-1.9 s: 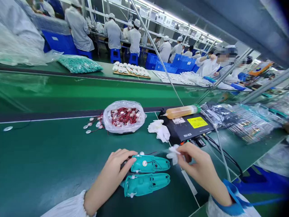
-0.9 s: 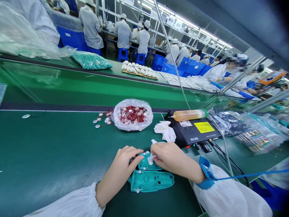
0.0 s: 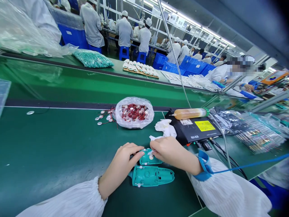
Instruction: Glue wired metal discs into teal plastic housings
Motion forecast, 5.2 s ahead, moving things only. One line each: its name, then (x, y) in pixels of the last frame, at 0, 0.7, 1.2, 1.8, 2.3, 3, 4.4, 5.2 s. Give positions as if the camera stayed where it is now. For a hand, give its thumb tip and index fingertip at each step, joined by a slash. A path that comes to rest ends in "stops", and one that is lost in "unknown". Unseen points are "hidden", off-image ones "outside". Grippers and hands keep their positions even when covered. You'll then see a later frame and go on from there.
small white tissue: (154, 143) (209, 146) (200, 155) stops
left hand: (143, 152)/(148, 151) (142, 152)/(147, 151) (142, 152)/(146, 151) (143, 153)/(147, 152) (142, 153)/(146, 151) (137, 144)/(141, 143) (134, 154)/(137, 159) (141, 187)/(143, 171)
right hand: (154, 150)/(155, 152) (218, 146)/(220, 145) (166, 161)/(158, 159) (161, 160)/(152, 160) (166, 156)/(157, 156) (170, 153)/(162, 153) (169, 174)/(164, 164) (160, 176)/(156, 182)

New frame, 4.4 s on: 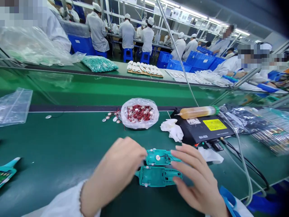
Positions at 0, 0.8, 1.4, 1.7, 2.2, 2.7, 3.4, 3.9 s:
left hand: (140, 154)/(143, 159) (148, 186)/(150, 171) (145, 192)/(147, 173) (144, 189)/(146, 173) (144, 188)/(147, 172) stops
right hand: (176, 175)/(170, 164) (166, 176)/(163, 182) (164, 172)/(161, 178) (163, 173)/(160, 178) (163, 172)/(159, 173) (162, 177)/(155, 176) (171, 172)/(162, 172) (161, 178)/(154, 178)

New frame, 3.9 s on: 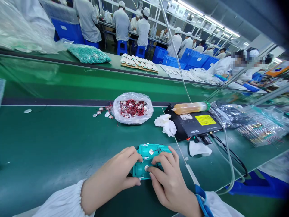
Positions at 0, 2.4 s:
teal plastic housing: (146, 169) (106, 80)
left hand: (135, 182)/(141, 167) (107, 80)/(102, 76)
right hand: (153, 173)/(147, 173) (191, 152)/(184, 159)

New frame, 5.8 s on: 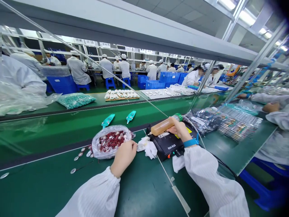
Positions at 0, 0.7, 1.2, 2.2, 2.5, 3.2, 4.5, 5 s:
amber glue syringe with green cap: (166, 124) (174, 132) (173, 136) (179, 141) (176, 141) (168, 140) (180, 137) (175, 132)
left hand: (135, 145)/(137, 150) (139, 155)/(141, 159) (144, 154)/(144, 158) (140, 150)/(143, 153) (137, 145)/(139, 147) (142, 159)/(147, 159) (128, 143)/(133, 140) (122, 137)/(128, 135)
right hand: (170, 115)/(169, 120) (175, 131)/(177, 134) (167, 141)/(174, 137) (174, 145)/(186, 138) unknown

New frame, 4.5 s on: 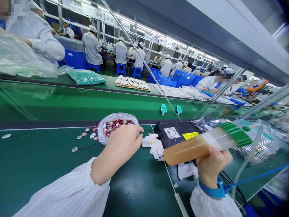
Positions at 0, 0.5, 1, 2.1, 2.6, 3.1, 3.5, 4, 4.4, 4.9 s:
amber glue syringe with green cap: (205, 145) (197, 136) (199, 142) (195, 139) (189, 137) (190, 136) (192, 137) (200, 137) (217, 137) (197, 129)
left hand: (138, 135)/(143, 133) (136, 127)/(141, 127) (137, 129)/(141, 131) (145, 142)/(147, 141) (146, 142)/(148, 141) (146, 142)/(149, 143) (146, 143)/(149, 144) (145, 143)/(148, 145) (142, 142)/(145, 143) (137, 131)/(139, 129)
right hand: (208, 144)/(207, 144) (196, 136)/(199, 136) (198, 141)/(201, 138) (191, 139)/(194, 139) (188, 137)/(190, 136) (191, 135)/(192, 137) (191, 135)/(194, 135) (201, 136)/(201, 136) (223, 138)/(218, 138) (213, 127)/(202, 128)

